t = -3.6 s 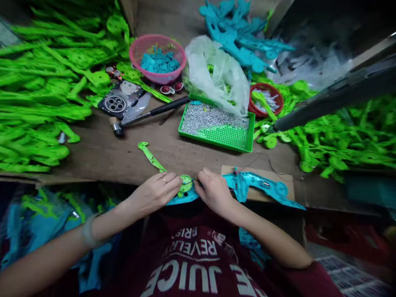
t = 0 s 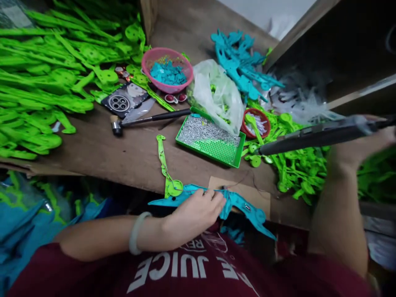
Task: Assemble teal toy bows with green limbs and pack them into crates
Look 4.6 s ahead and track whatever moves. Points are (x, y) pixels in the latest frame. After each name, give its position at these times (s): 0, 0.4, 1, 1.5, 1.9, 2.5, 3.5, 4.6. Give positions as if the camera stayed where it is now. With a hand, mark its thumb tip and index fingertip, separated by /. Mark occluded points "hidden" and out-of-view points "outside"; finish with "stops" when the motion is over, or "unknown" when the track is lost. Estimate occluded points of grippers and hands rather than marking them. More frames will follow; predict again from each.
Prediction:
teal toy bow body: (225, 200) (226, 208) (228, 194) (231, 193) (232, 196) (236, 198) hidden (191, 202)
green limb half with wire: (165, 167) (163, 167) (162, 171) (163, 169) (162, 171) (160, 171) (152, 167) (157, 160)
translucent plastic blade insert: hidden (179, 202) (152, 172) (158, 174) (158, 176) (159, 178) (126, 169) (126, 169)
green limb cover with round end: hidden hidden hidden hidden hidden hidden (95, 79) (168, 156)
left hand: (209, 207)/(216, 202) (179, 205)/(186, 202) (158, 177)/(159, 175) (163, 181)/(162, 181) (162, 177)/(146, 185) (154, 158)/(144, 162) (129, 159)/(133, 167) (169, 158)/(169, 161)

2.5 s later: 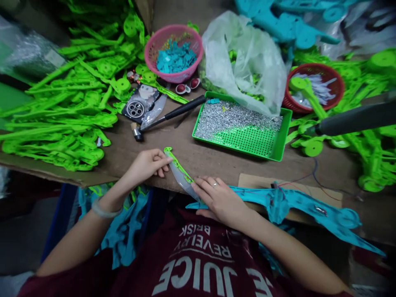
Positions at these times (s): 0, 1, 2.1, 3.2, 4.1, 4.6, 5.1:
teal toy bow body: (277, 203) hidden (215, 208) (234, 198) (239, 200) (263, 207) (289, 206)
green limb half with wire: (182, 171) (172, 169) (177, 159) hidden hidden hidden hidden
translucent plastic blade insert: (181, 179) (144, 178) (144, 178) (173, 165) (186, 172) (182, 165) (191, 178)
green limb cover with round end: hidden (113, 90) (185, 155) (197, 164) (191, 174) (194, 168) (198, 176)
grey electric screwdriver: (362, 118) (362, 118) (362, 118) (362, 118) (362, 118) (362, 118) outside
left hand: (174, 158)/(166, 162) (151, 162)/(157, 169) (184, 161)/(186, 163) (191, 195)/(203, 190) (204, 206)/(209, 190) (209, 210)/(214, 190) (246, 140)/(240, 125)
right hand: (198, 210)/(191, 184) (81, 78)/(91, 81) (198, 202)/(190, 182) (208, 200)/(205, 180) (136, 128)/(161, 149) unknown

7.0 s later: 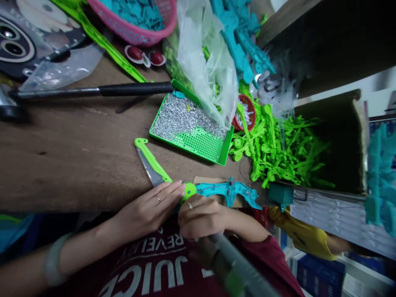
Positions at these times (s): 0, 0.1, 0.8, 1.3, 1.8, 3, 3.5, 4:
teal toy bow body: (230, 191) (215, 192) (219, 189) (230, 188) (192, 213) (222, 189) (195, 215) (225, 185)
translucent plastic blade insert: (151, 171) (148, 172) (149, 175) (156, 178) (150, 174) (147, 174) (154, 177) (154, 178)
grey electric screwdriver: hidden (314, 189) (267, 118) (243, 218) hidden (257, 117) (245, 162) (227, 232)
left hand: (171, 208)/(185, 195) (173, 209)/(185, 197) (173, 213)/(186, 197) (171, 215)/(178, 209) (179, 222)/(183, 206) (179, 223)/(187, 199) (178, 217)/(186, 204) (177, 218)/(183, 206)

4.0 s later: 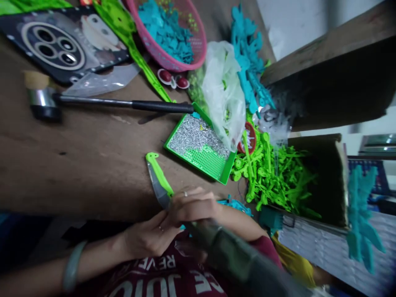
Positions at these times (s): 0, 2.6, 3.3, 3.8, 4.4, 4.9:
teal toy bow body: (226, 205) (181, 186) (169, 190) (190, 209) (200, 213) (182, 202)
translucent plastic blade insert: (158, 188) (66, 150) (49, 152) (110, 195) (101, 173) (94, 155)
green limb cover with round end: (163, 178) (83, 155) (77, 161) (143, 212) (153, 182) (123, 163)
grey electric screwdriver: (232, 256) (305, 179) stops
green limb half with round end: (246, 148) (246, 148) (246, 148) (246, 148) (246, 148) (231, 153)
left hand: (177, 234)/(184, 221) (173, 227)/(183, 212) (189, 220)/(207, 203) (264, 257)/(278, 255) (293, 249)/(270, 237) (286, 147)/(279, 146)

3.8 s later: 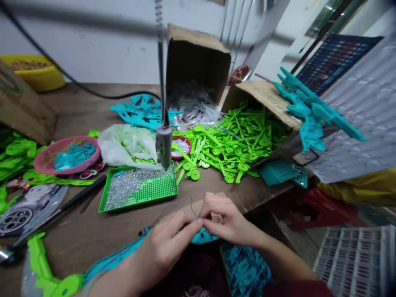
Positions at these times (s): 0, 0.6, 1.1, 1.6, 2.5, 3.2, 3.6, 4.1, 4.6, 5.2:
teal toy bow body: (146, 241) (159, 237) (150, 239) (148, 245) stops
translucent plastic blade insert: (30, 276) (26, 267) (22, 259) (27, 289) stops
green limb cover with round end: (46, 272) (44, 248) (31, 250) (38, 280) stops
green limb half with round end: (181, 153) (181, 153) (162, 170) (134, 196) (143, 253) (140, 288) (141, 286) (140, 290) (152, 234) (149, 206)
left hand: (193, 232)/(206, 220) (172, 211)/(171, 214) (186, 134)/(182, 137) (125, 186)/(136, 179) (131, 288)/(136, 287) (137, 292)/outside (136, 288)/(137, 296) (137, 289)/outside (140, 250)/(141, 269) (145, 233)/(150, 241)
right hand: (200, 221)/(202, 224) (208, 232)/(200, 230) (206, 228)/(201, 227) (152, 225)/(154, 226) (136, 241)/(134, 245) (139, 268)/(137, 269) (135, 270)/(134, 269) (136, 273)/(140, 271) (158, 237)/(157, 234) (162, 269)/(166, 274)

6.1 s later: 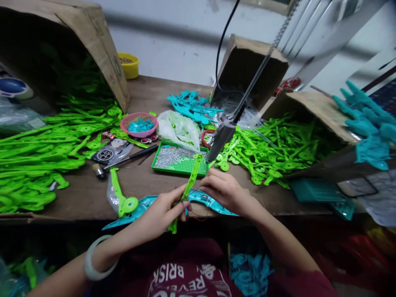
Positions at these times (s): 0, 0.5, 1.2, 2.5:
green limb half with round end: (188, 188) (194, 189) (197, 186) (193, 190)
left hand: (189, 202)/(193, 185) (194, 193)/(200, 192) (198, 190)/(200, 198) (191, 196)/(188, 201)
right hand: (201, 190)/(200, 191) (202, 182)/(199, 182) (206, 185)/(203, 186) (201, 185)/(197, 185)

